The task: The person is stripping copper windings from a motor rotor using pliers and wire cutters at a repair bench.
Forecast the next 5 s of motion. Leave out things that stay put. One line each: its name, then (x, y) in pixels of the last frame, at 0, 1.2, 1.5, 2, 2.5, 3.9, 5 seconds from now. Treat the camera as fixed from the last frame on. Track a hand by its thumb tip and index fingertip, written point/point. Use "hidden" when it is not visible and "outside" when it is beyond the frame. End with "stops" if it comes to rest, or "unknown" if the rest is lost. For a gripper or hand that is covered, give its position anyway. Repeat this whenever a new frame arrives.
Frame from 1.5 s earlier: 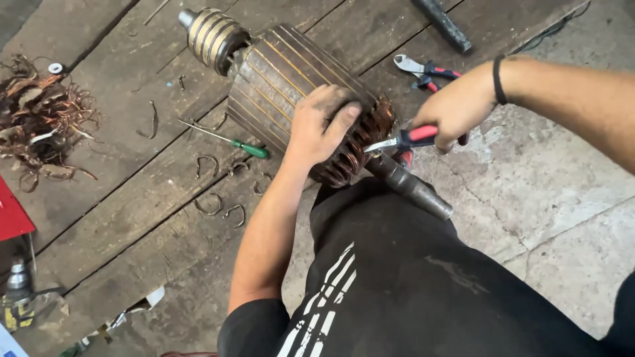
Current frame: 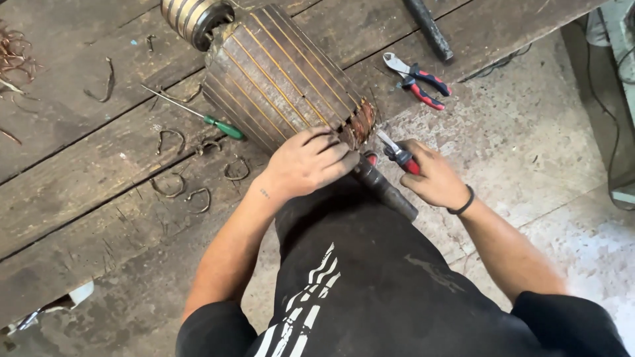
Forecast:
motor rotor with copper windings: (278, 84) (287, 89) (286, 79) (282, 78) (290, 72) (300, 67) (289, 82)
left hand: (349, 165)/(353, 159) (222, 156)/(206, 130) (352, 171)/(369, 128) (357, 172)/(379, 134) (374, 147)/(397, 109) (393, 107)/(396, 100) (364, 112)/(352, 114)
right hand: (404, 177)/(401, 149) (402, 168)/(408, 139) (375, 161)/(402, 130) (412, 149)/(406, 135) (396, 164)/(389, 141) (411, 174)/(403, 148) unknown

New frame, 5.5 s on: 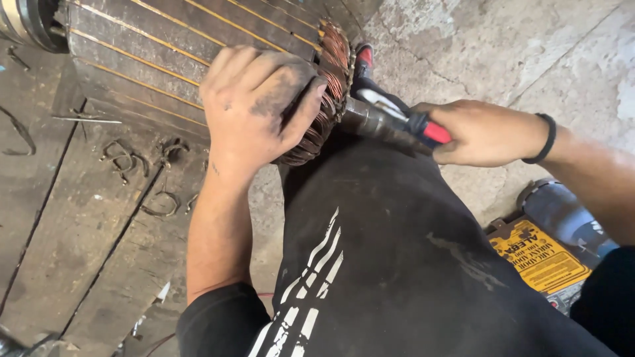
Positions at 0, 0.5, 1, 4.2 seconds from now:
motor rotor with copper windings: (189, 58) (179, 82) (171, 78) (205, 60)
red and blue combination pliers: (415, 122) (407, 135) (414, 132) (414, 17)
left hand: (323, 77)/(305, 79) (321, 87)/(300, 89) (316, 87)/(300, 89) (335, 86)/(324, 85)
right hand: (433, 155)/(417, 130) (433, 168)/(393, 122) (437, 163)/(401, 114) outside/(429, 2)

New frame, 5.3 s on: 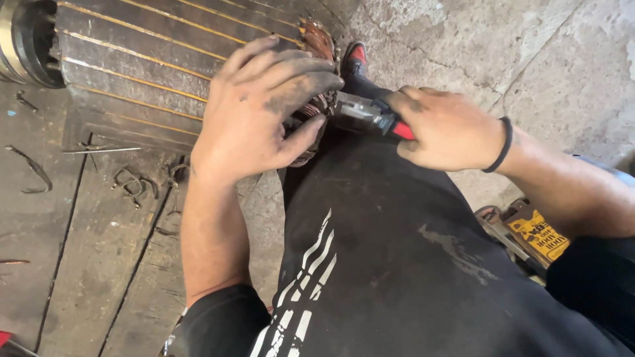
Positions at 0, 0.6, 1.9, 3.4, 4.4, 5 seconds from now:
motor rotor with copper windings: (179, 69) (161, 77) (156, 58) (180, 16) (202, 13) (180, 27)
red and blue combination pliers: (382, 119) (384, 131) (384, 147) (388, 72) (377, 91) (370, 106)
left hand: (324, 112)/(338, 81) (321, 98)/(317, 81) (283, 57)/(282, 45) (347, 81)/(346, 38) (322, 80)/(347, 54) (311, 75)/(328, 48)
right hand: (398, 144)/(388, 98) (390, 174)/(384, 115) (378, 176)/(372, 155) (402, 76)/(388, 36) (381, 101)/(390, 63) (375, 123)/(381, 95)

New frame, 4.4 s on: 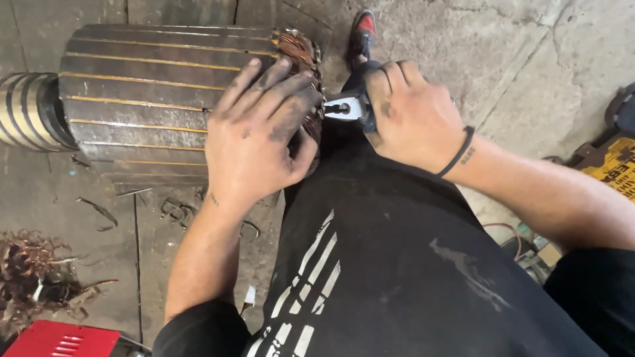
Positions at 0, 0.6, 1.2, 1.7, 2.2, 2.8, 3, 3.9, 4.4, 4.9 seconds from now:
motor rotor with copper windings: (174, 104) (160, 118) (166, 143) (164, 135) (170, 91) (175, 83) (169, 87) (158, 108) (164, 114) (172, 121)
red and blue combination pliers: (367, 107) (364, 120) (363, 121) (387, 124) (495, 136) (391, 69) (389, 45) (380, 38) (356, 42) (367, 62)
left hand: (298, 127)/(318, 97) (287, 125)/(296, 99) (258, 133)/(274, 112) (265, 108)/(267, 88) (321, 83)/(308, 39) (328, 64)/(302, 52) (337, 75)/(302, 35) (264, 106)/(240, 83) (271, 94)/(244, 68) (241, 32)/(228, 50)
right hand: (373, 115)/(375, 77) (372, 137)/(374, 106) (375, 86)/(373, 106) (397, 117)/(399, 123) (477, 170)/(435, 126) (403, 80)/(394, 45) (412, 60)/(395, 18) (400, 35)/(378, 11) outside (384, 12)/(397, 27)

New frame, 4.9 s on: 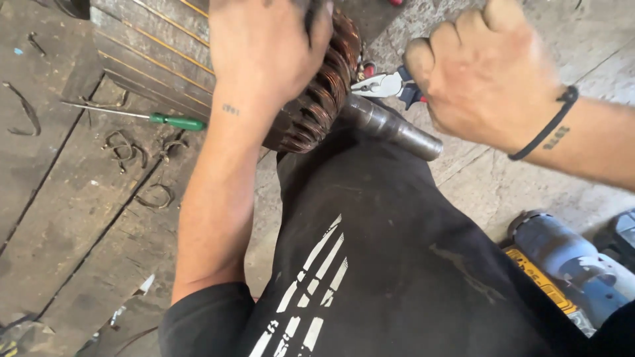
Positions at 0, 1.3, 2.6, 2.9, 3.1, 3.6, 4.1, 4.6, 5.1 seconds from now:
motor rotor with copper windings: (210, 45) (173, 71) hidden hidden hidden (224, 57) (223, 49) (224, 53) (212, 45)
red and blue combination pliers: (409, 85) outside (366, 138) (374, 144) (392, 134) (402, 82) (404, 101) (499, 80) (589, 59)
left hand: (324, 2)/(299, 12) (295, 111)/(275, 52) unknown
right hand: (443, 51)/(446, 68) (527, 21)/outside (379, 129)/(370, 96) (385, 140)/(385, 98) (401, 124)/(422, 114) (443, 67)/(432, 68) (437, 71)/(440, 94) outside/(523, 6) (534, 90)/(529, 69)

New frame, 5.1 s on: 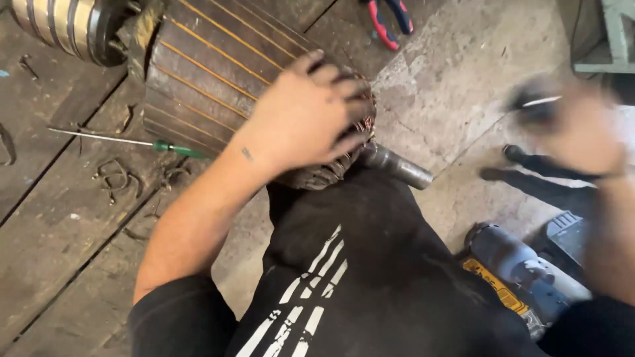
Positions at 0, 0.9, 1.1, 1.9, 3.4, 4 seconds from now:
motor rotor with copper windings: (248, 87) (276, 120) (266, 122) (258, 132) (251, 129) (262, 108)
red and blue combination pliers: (541, 107) (382, 120) (386, 129) (385, 118) (386, 156) (430, 131)
left hand: (362, 141)/(363, 111) (335, 124)/(337, 114) (338, 123)/(338, 113) (319, 113)/(315, 105) (338, 162)/(341, 153) (347, 141)/(348, 143)
right hand: (503, 128)/(497, 112) (387, 116)/(380, 75) (370, 149)/(377, 91) (409, 114)/(382, 105) (368, 165)/(373, 127) (440, 167)/(402, 129)

